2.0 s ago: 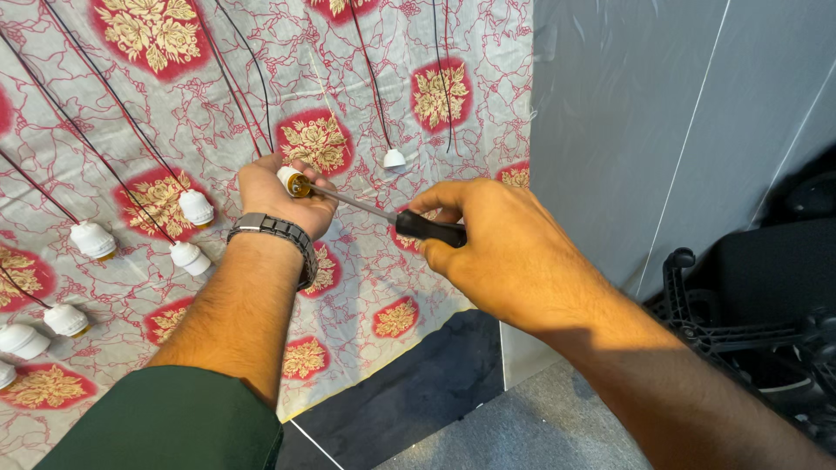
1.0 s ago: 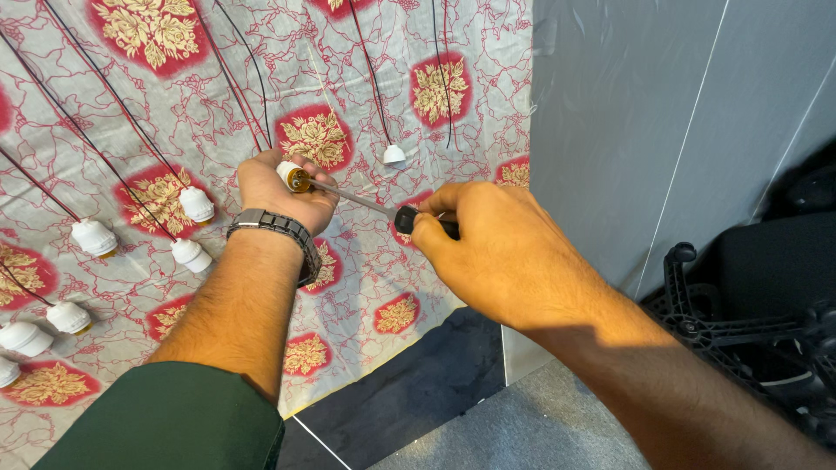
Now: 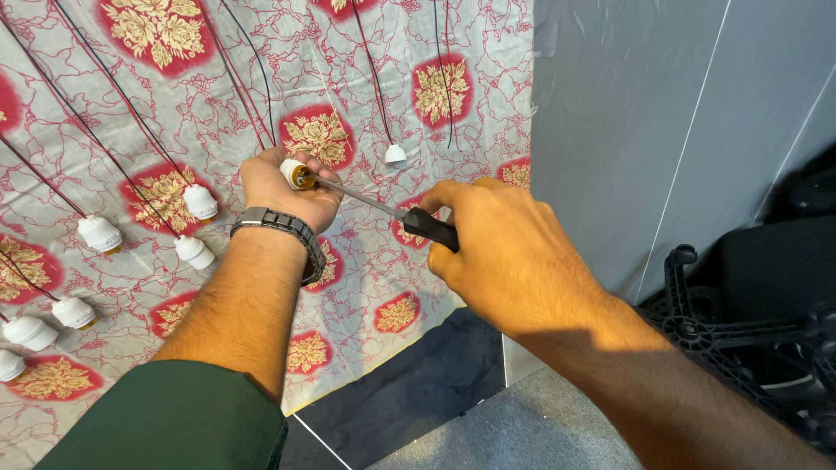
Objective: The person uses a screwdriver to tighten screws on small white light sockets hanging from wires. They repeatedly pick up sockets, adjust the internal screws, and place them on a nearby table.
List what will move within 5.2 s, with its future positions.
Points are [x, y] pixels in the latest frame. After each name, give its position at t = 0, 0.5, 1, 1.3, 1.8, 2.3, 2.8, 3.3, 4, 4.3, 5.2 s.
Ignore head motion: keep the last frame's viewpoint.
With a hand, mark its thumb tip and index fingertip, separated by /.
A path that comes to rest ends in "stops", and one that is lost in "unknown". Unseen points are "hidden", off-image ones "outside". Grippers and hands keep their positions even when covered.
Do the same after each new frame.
black-handled screwdriver: [400, 215] [400, 211] [395, 223] [383, 227] stops
left hand: [280, 149]/[296, 154] [281, 149]/[297, 151] [263, 153]/[284, 148] stops
right hand: [426, 248]/[417, 202] [448, 253]/[425, 196] [435, 263]/[439, 236] [412, 256]/[414, 239] [402, 254]/[408, 251] [416, 247]/[416, 246] [414, 248]/[427, 262] [409, 247]/[401, 223] [424, 251]/[439, 248] [404, 239]/[395, 197] [420, 251]/[429, 232]

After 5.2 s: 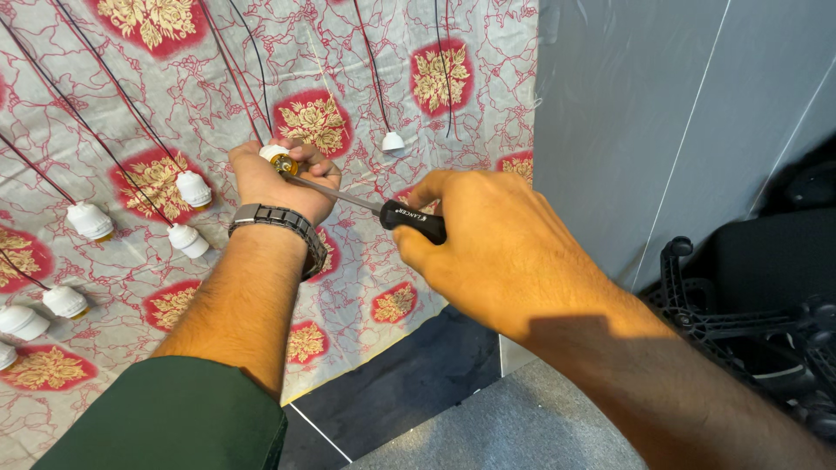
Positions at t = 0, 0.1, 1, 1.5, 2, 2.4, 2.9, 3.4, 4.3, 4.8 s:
right hand: [416, 240]/[425, 221] [430, 244]/[440, 243] [414, 238]/[418, 226] [410, 242]/[414, 220] [409, 239]/[396, 201] [416, 244]/[400, 206] [411, 226]/[416, 206] [412, 230]/[441, 245] [429, 246]/[446, 249] [408, 233]/[430, 240]

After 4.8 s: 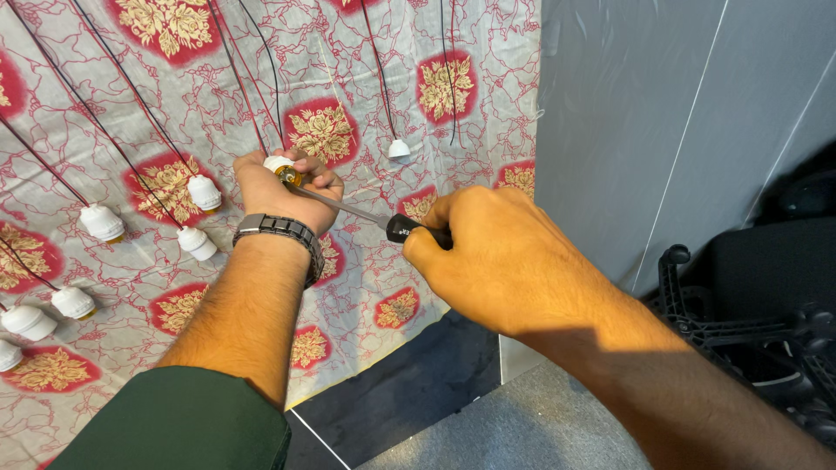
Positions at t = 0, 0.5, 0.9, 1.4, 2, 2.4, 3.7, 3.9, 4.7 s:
right hand: [413, 238]/[434, 246] [422, 253]/[435, 257] [425, 257]/[436, 254] [421, 257]/[435, 251] [412, 257]/[419, 217] [408, 256]/[409, 212] [427, 257]/[435, 252] [413, 260]/[414, 219] [416, 262]/[412, 220]

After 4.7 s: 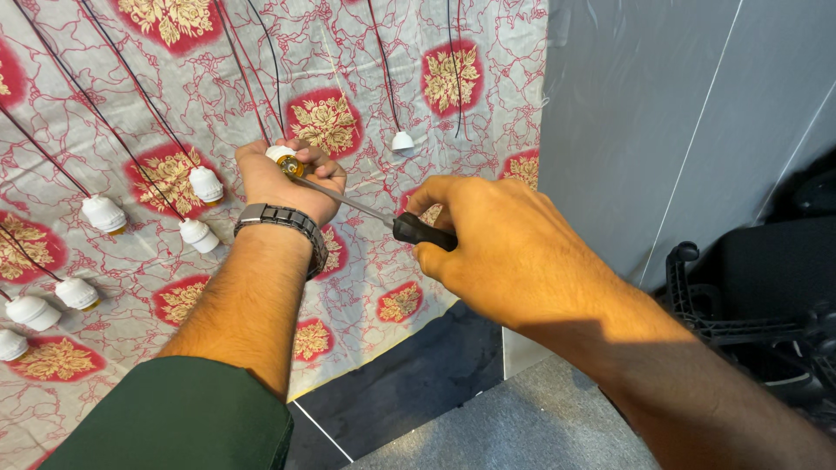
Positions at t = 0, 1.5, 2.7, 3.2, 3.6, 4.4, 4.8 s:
black-handled screwdriver: [391, 223] [388, 221] [389, 222] [390, 223] [403, 234] [414, 239] [398, 242]
white light socket with brass end: [285, 161] [286, 164] [286, 161] [287, 161] [284, 165] [288, 183] [292, 180]
left hand: [263, 142]/[283, 146] [267, 145]/[284, 149] [264, 144]/[284, 147] [267, 143]/[285, 146] [264, 143]/[281, 146] [253, 167]/[286, 165] [260, 179]/[295, 169]
right hand: [418, 254]/[414, 211] [414, 258]/[423, 223] [420, 236]/[429, 250] [405, 239]/[411, 214] [431, 278]/[436, 244] [427, 272]/[425, 260] [406, 270]/[403, 261]

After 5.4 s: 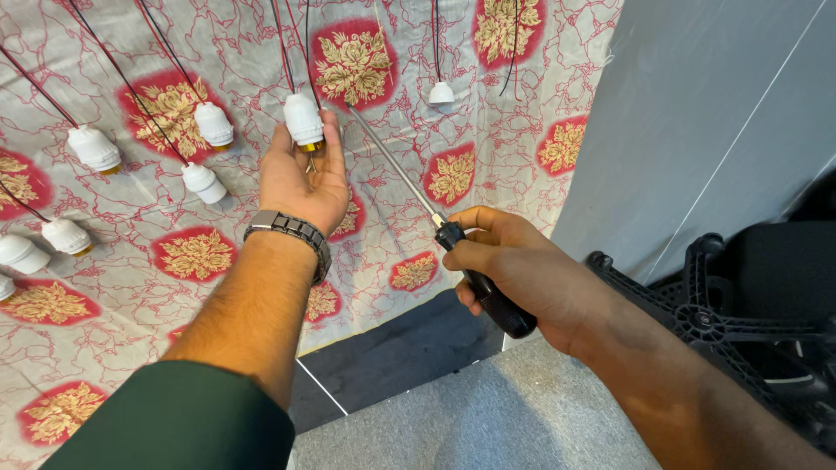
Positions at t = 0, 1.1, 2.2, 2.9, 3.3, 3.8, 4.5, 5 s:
black-handled screwdriver: [440, 222] [440, 238] [498, 306] outside outside outside hidden hidden
left hand: [278, 122]/[311, 113] [293, 136]/[314, 129] [384, 291]/[453, 261] [429, 444]/[505, 414] outside outside unknown
right hand: [444, 256]/[438, 243] [448, 272]/[441, 255] [471, 344]/[475, 329] outside outside outside unknown

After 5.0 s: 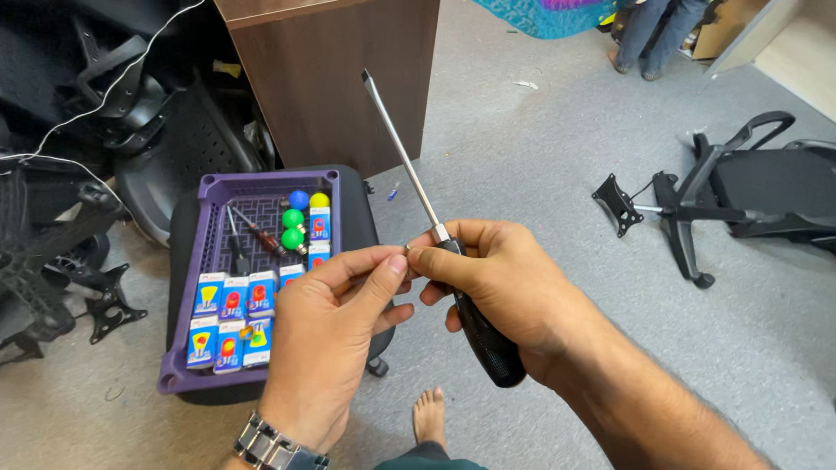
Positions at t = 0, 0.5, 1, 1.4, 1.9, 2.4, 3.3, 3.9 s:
black-handled screwdriver: [440, 232] [563, 94] [553, 29] outside outside outside [421, 2] outside
small metal screw: [406, 251] [542, 100] [553, 36] [517, 0] outside outside [410, 2] outside
left hand: [393, 260]/[407, 257] [530, 113]/[527, 118] [548, 41]/[532, 47] [511, 9]/[504, 20] outside outside [404, 10]/[404, 15] [405, 26]/[405, 35]
right hand: [412, 251]/[406, 264] [543, 108]/[531, 119] [547, 47]/[538, 61] [516, 7]/[508, 23] outside outside/[440, 8] [415, 8]/[416, 16] outside/[448, 8]

